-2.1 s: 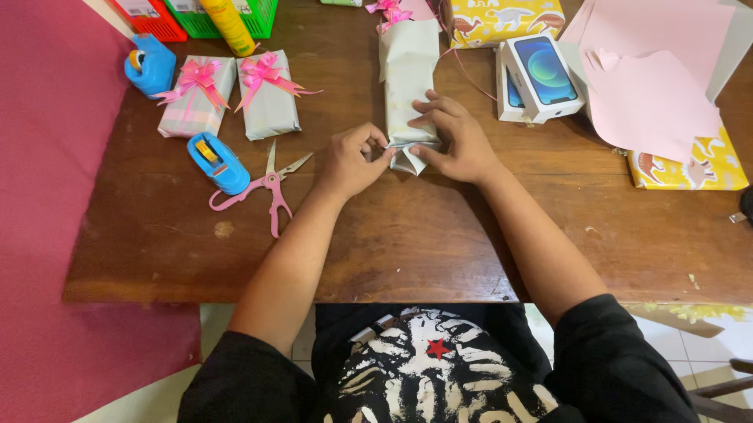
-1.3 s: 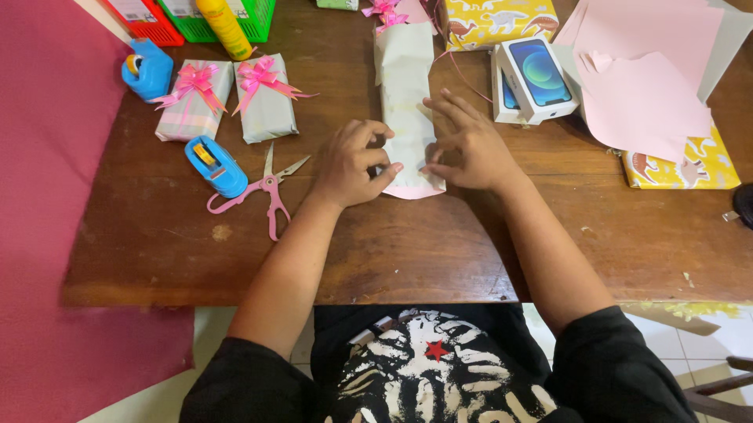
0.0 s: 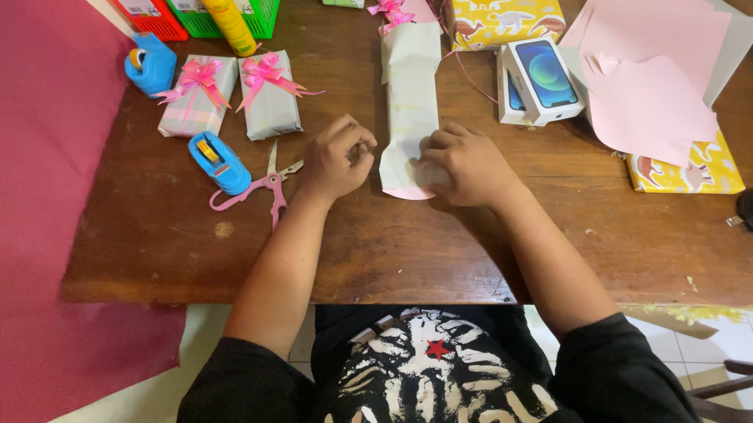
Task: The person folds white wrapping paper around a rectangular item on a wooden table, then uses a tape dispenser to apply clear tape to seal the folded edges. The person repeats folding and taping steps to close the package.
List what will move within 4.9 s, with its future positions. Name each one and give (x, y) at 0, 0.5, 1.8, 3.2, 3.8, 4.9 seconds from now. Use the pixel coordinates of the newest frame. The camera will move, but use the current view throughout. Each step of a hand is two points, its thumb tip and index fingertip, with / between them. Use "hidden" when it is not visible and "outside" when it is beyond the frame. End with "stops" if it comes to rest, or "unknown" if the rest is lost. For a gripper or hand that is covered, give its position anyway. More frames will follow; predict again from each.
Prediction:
left hand: (365, 147)/(368, 144) (366, 146)/(370, 146) (408, 173)/(411, 165) (403, 158)/(394, 151) (403, 150)/(398, 144) (403, 130)/(392, 138)
right hand: (430, 191)/(421, 166) (437, 188)/(442, 177) (454, 173)/(442, 152) (436, 153)/(429, 141) (438, 148)/(429, 142) (419, 149)/(423, 133)

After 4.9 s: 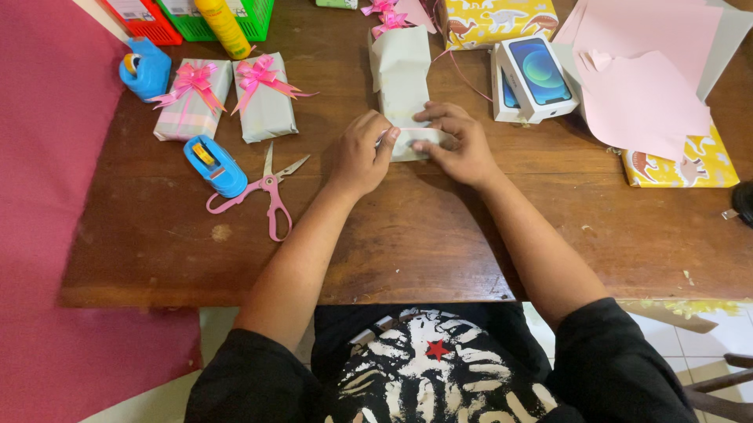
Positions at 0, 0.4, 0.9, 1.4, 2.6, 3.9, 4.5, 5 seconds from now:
left hand: (398, 128)/(387, 136) (402, 134)/(388, 134) (395, 126)/(379, 121) (394, 129)/(379, 127) (396, 126)/(382, 128) (390, 128)/(376, 131) (375, 144)/(369, 140) (371, 136)/(366, 138)
right hand: (414, 147)/(418, 131) (421, 133)/(420, 129) (425, 128)/(425, 87) (439, 154)/(444, 136) (432, 127)/(435, 122) (402, 157)/(391, 130) (395, 155)/(394, 133) (395, 153)/(392, 132)

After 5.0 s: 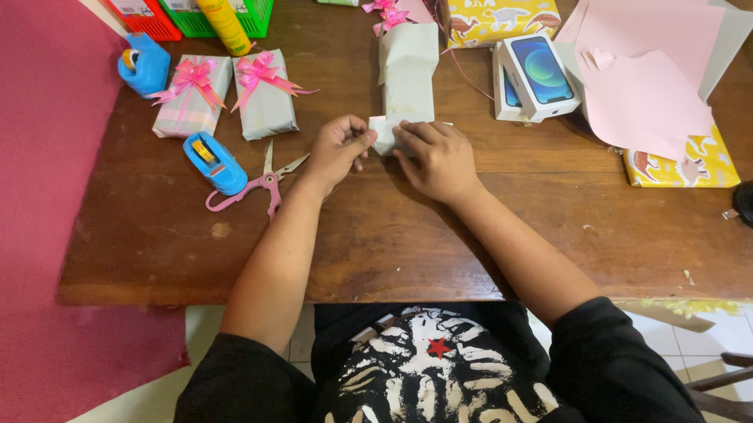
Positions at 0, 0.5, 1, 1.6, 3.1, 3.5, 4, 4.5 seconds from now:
left hand: (374, 134)/(369, 136) (363, 145)/(358, 118) (381, 145)/(377, 145) (384, 129)/(378, 134) (381, 120)/(382, 129) (377, 119)/(384, 125) (404, 160)/(398, 145) (400, 157)/(403, 145)
right hand: (399, 151)/(396, 131) (399, 151)/(398, 133) (403, 147)/(401, 135) (405, 145)/(403, 132) (401, 149)/(395, 129) (405, 146)/(396, 130) (421, 156)/(417, 141) (412, 158)/(415, 142)

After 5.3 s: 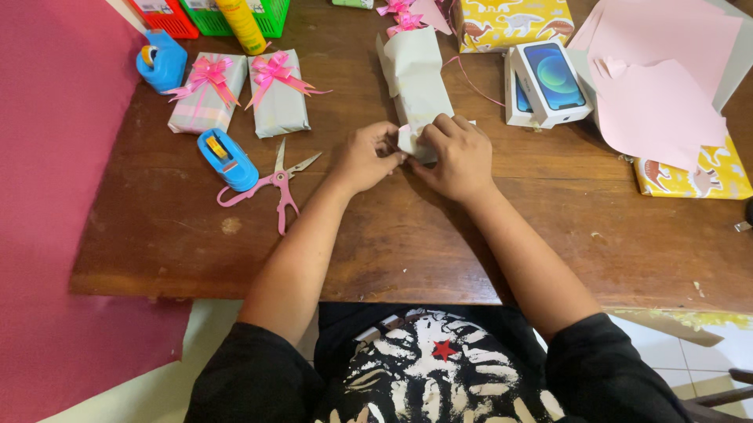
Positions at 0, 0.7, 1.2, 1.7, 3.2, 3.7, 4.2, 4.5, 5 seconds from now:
box wrapped in white paper: (420, 94) (415, 94) (417, 94) (414, 93) (403, 96) stops
left hand: (406, 154)/(406, 142) (418, 138)/(410, 133) (416, 135)/(408, 127) (413, 144)/(403, 143) (425, 146)/(412, 132) (416, 142)/(411, 145) stops
right hand: (409, 159)/(427, 144) (422, 159)/(435, 140) (417, 152)/(435, 133) (421, 152)/(438, 134) (423, 155)/(446, 122) (421, 164)/(432, 140) (421, 144)/(431, 138) (422, 140)/(433, 137) (420, 139)/(425, 134)

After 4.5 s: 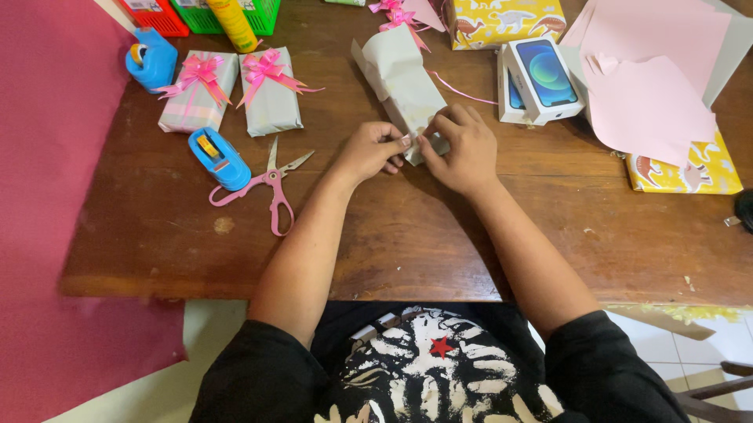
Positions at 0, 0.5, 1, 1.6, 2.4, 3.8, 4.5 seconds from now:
left hand: (408, 140)/(405, 148) (411, 140)/(407, 148) (411, 141)/(399, 147) (415, 149)/(408, 129) (409, 136)/(404, 125) (405, 135)/(400, 135) (384, 120)/(377, 126)
right hand: (421, 139)/(433, 136) (420, 138)/(425, 133) (415, 141)/(427, 132) (427, 151)/(433, 128) (415, 148)/(434, 123) (467, 136)/(462, 106) (441, 125)/(440, 134)

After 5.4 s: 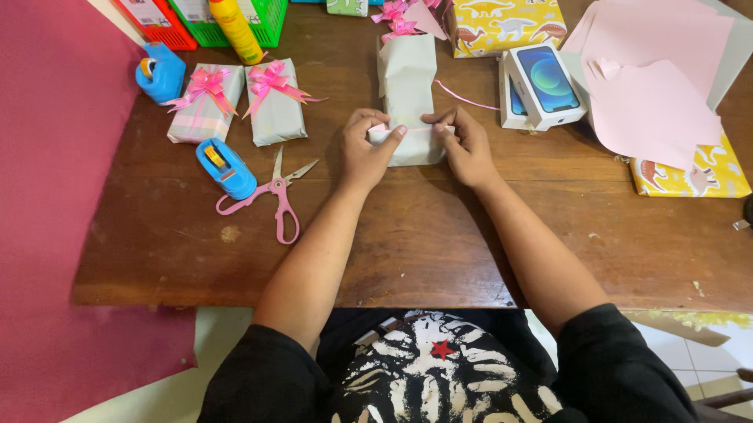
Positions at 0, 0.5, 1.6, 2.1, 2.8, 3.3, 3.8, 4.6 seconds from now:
right hand: (438, 127)/(438, 129) (430, 129)/(434, 124) (443, 155)/(450, 158) (431, 154)/(447, 143) (442, 129)/(453, 130) (445, 135)/(447, 143) (447, 131)/(452, 141) (429, 143)/(435, 132)

